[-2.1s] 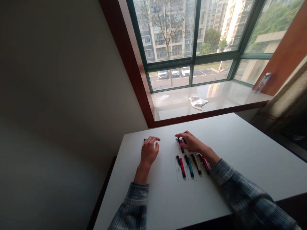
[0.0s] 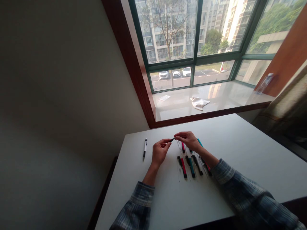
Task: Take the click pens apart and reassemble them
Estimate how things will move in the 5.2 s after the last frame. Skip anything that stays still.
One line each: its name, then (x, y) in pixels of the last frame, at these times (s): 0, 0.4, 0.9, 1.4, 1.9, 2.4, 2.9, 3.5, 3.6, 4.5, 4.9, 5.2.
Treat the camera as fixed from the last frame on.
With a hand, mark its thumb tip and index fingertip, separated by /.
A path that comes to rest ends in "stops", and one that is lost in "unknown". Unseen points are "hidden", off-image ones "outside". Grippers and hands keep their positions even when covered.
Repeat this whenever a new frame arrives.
red pen barrel with black grip: (183, 148) (183, 148) (183, 148) (183, 148) (183, 148) (182, 145) (173, 146) (169, 143) (169, 143) (172, 144) (169, 140) (167, 137)
right hand: (175, 138)/(173, 136) (175, 138)/(176, 141) (176, 138)/(176, 141) (176, 142)/(177, 143) (176, 147)/(173, 137) (184, 154)/(176, 138) (174, 153)/(167, 139) (181, 147)/(180, 147) (181, 143)/(179, 143) (177, 143)/(176, 139) (178, 147)/(181, 147) (177, 148)/(177, 149)

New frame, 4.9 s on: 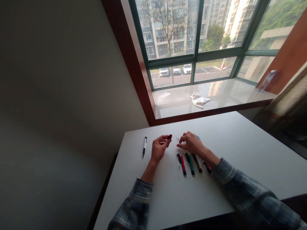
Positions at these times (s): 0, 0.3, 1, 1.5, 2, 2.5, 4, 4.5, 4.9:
black pen top with clip: (169, 137) (166, 134) (172, 139) (169, 137) (164, 134) (169, 138) (175, 138) (183, 127) (183, 130)
thin ink refill: (178, 141) (173, 146) (182, 129) (172, 132) (165, 130) (173, 134) hidden (172, 134) (174, 136)
right hand: (178, 145)/(180, 144) (177, 146)/(177, 147) (179, 133)/(179, 133) (179, 136)/(176, 134) (180, 139)/(178, 140) (181, 130)/(179, 127) (175, 140)/(175, 138) (184, 127)/(180, 124) (182, 130)/(181, 130)

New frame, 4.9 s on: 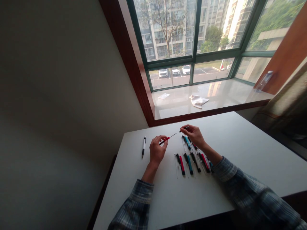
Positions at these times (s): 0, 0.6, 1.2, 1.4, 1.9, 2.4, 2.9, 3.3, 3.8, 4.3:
black pen top with clip: (182, 130) (181, 131) (176, 136) (175, 136) (176, 136) (175, 138) (175, 139) stops
right hand: (181, 130)/(180, 130) (180, 130)/(179, 131) (177, 136)/(174, 135) (176, 137)/(175, 134) (177, 138)/(176, 135) (177, 138)/(177, 137) (177, 138)/(178, 139) (177, 137)/(178, 140) (177, 137)/(181, 141) (179, 142)/(176, 140)

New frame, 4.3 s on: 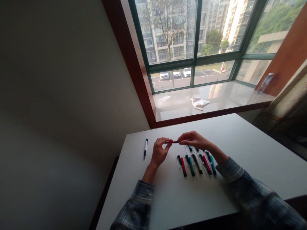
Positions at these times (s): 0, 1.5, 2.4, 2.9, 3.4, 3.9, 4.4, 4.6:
red pen barrel with black grip: (169, 142) (147, 142) (149, 149) stops
black pen top with clip: (176, 142) (147, 140) stops
black pen top with clip: hidden (184, 139) (181, 133) (172, 139) (171, 141) stops
left hand: (172, 143)/(173, 140) (150, 139)/(153, 135) (166, 139)/(166, 135) (174, 142)/(173, 139) stops
right hand: (181, 143)/(177, 141) (184, 141)/(176, 133) (182, 138)/(177, 129) (181, 137)/(179, 133) (182, 135)/(181, 134) (178, 140)/(176, 138) stops

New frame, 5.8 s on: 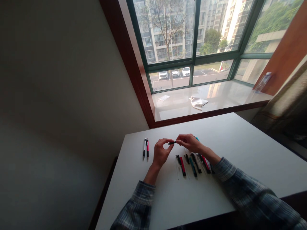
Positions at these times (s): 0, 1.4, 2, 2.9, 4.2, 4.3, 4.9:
teal pen barrel with black grip: hidden (189, 144) (175, 144) (169, 144) (167, 139) stops
black pen top with clip: (172, 143) (168, 138) (170, 139) (166, 138) stops
left hand: (174, 144)/(175, 142) (172, 140)/(169, 137) (173, 141)/(171, 139) (170, 140)/(168, 136) stops
right hand: (176, 142)/(177, 144) (191, 151)/(182, 136) (177, 151)/(170, 135) (184, 141)/(184, 141) (182, 140)/(183, 141) (183, 140)/(183, 141) (182, 152)/(181, 151)

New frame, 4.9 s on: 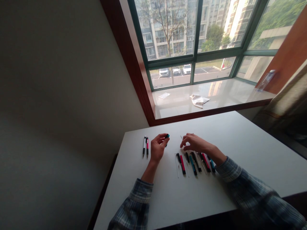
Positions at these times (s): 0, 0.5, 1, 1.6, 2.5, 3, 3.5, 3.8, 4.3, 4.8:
teal pen barrel with black grip: (167, 137) (167, 137) (167, 136) (168, 137) (172, 141) (167, 139) (167, 137) (171, 140) (173, 140) (168, 138)
black pen top with clip: (166, 135) (167, 135) (167, 135) (167, 136) (172, 141) (164, 134) (166, 135) (171, 139) (172, 140) (164, 134)
thin ink refill: (183, 141) (183, 141) (183, 141) (183, 141) (183, 141) (184, 140) (178, 133) (183, 130) (179, 136) (163, 130)
left hand: (170, 138)/(168, 134) (170, 138)/(168, 134) (170, 138)/(168, 134) (170, 138)/(169, 135) (176, 142)/(176, 138) (168, 137)/(166, 133) (169, 138)/(168, 135) (175, 141)/(174, 138) (176, 142)/(175, 139) (168, 136)/(165, 134)
right hand: (182, 150)/(181, 149) (181, 152)/(179, 151) (179, 145)/(178, 146) (181, 147)/(181, 149) (177, 140)/(176, 139) (184, 142)/(186, 143) (181, 135)/(179, 135) (180, 133)/(181, 131) (178, 139)/(176, 138) (183, 138)/(181, 138)

